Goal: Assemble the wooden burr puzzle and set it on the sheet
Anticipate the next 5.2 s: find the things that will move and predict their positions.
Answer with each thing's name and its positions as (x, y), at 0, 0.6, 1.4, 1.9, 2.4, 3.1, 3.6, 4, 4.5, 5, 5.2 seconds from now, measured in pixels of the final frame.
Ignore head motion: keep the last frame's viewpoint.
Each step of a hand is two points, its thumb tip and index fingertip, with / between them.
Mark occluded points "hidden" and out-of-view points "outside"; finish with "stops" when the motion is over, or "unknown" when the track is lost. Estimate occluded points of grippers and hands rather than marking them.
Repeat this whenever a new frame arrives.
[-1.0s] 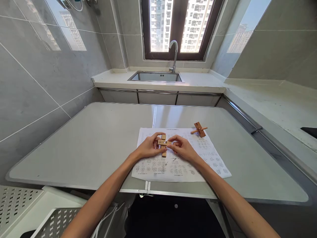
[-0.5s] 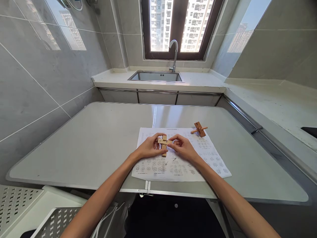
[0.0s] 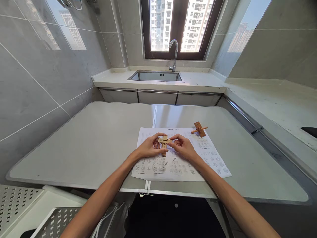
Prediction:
light notched wooden puzzle bar: (164, 141) (165, 143) (166, 144) (168, 146) (168, 144) (168, 141) (167, 141) (164, 137) (162, 135) stops
slotted wooden puzzle piece: (165, 139) (165, 140) (165, 143) (166, 146) (167, 147) (168, 145) (168, 145) (164, 140) (162, 137) (162, 136) (160, 136)
brown notched wooden puzzle block: (164, 153) (164, 153) (164, 153) (164, 153) (164, 153) (164, 153) (164, 153) (164, 153) (165, 151) (166, 148) (168, 143)
left hand: (168, 150)/(168, 137) (166, 142)/(167, 137) (165, 140)/(168, 140) (167, 142)/(169, 142) (167, 140)/(169, 141) (170, 149)/(171, 138) (171, 151)/(171, 140) (169, 145)/(167, 135) (166, 140)/(163, 132) (166, 140)/(163, 131) (165, 138)/(161, 130)
right hand: (168, 143)/(170, 142) (168, 143)/(169, 141) (169, 141)/(167, 145) (169, 141)/(168, 147) (170, 139)/(170, 146) (171, 138)/(168, 140) (171, 138)/(168, 140) (171, 137)/(169, 140) (164, 156)/(163, 150) (165, 151)/(165, 147) (167, 148)/(168, 138)

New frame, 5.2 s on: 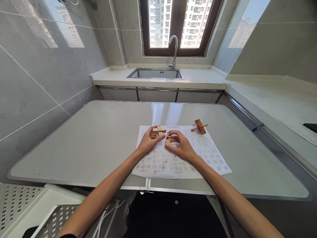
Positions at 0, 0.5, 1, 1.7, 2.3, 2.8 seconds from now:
light notched wooden puzzle bar: (159, 132) (161, 133) (165, 133) (165, 134) (167, 139) (166, 136)
slotted wooden puzzle piece: (159, 134) (162, 135) (164, 137) (165, 138) (167, 143) (166, 141)
left hand: (165, 136)/(160, 128) (167, 139)/(162, 130) (169, 144)/(166, 129) (169, 147)/(166, 131) (171, 151)/(171, 135) (171, 148)/(169, 133)
right hand: (167, 146)/(168, 136) (167, 144)/(170, 131) (173, 136)/(170, 134) (171, 138)/(171, 135) (169, 142)/(169, 137) (171, 138)/(170, 139)

